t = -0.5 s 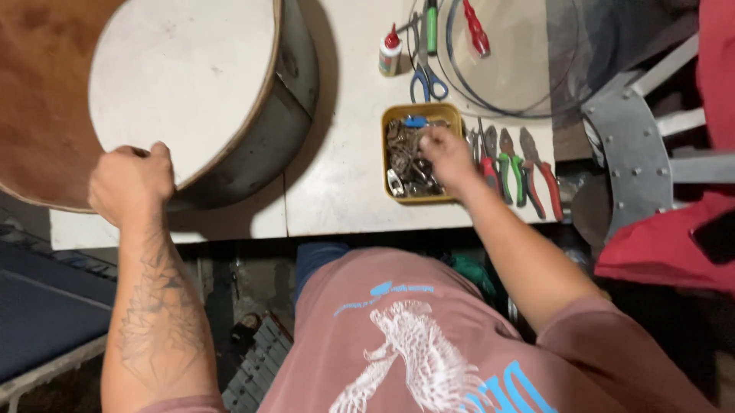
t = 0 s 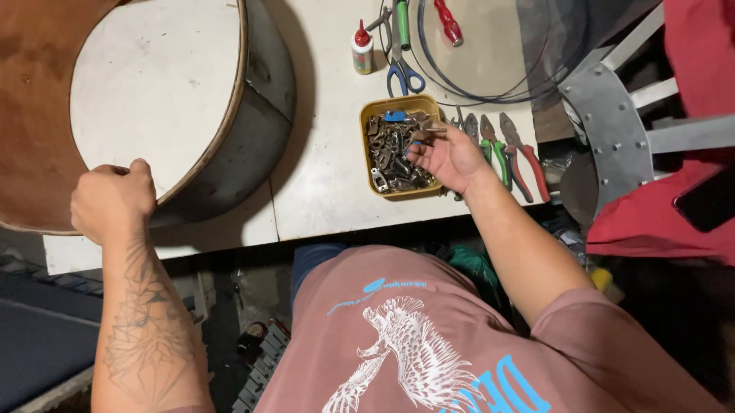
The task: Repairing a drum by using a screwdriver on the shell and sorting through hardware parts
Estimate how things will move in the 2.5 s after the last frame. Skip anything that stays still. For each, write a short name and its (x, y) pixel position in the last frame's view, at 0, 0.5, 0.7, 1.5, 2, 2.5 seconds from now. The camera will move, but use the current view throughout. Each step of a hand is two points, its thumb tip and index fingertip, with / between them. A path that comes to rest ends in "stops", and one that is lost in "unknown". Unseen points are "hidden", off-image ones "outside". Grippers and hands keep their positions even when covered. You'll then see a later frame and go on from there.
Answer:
small metal drum bracket: (424, 131) (417, 125) (418, 127) (416, 119) (415, 114) (415, 113)
right hand: (429, 126)/(422, 126) (424, 125)/(424, 118) (425, 120)/(419, 119) (387, 128)/(396, 131) (412, 120)/(413, 116) (412, 117)/(412, 112)

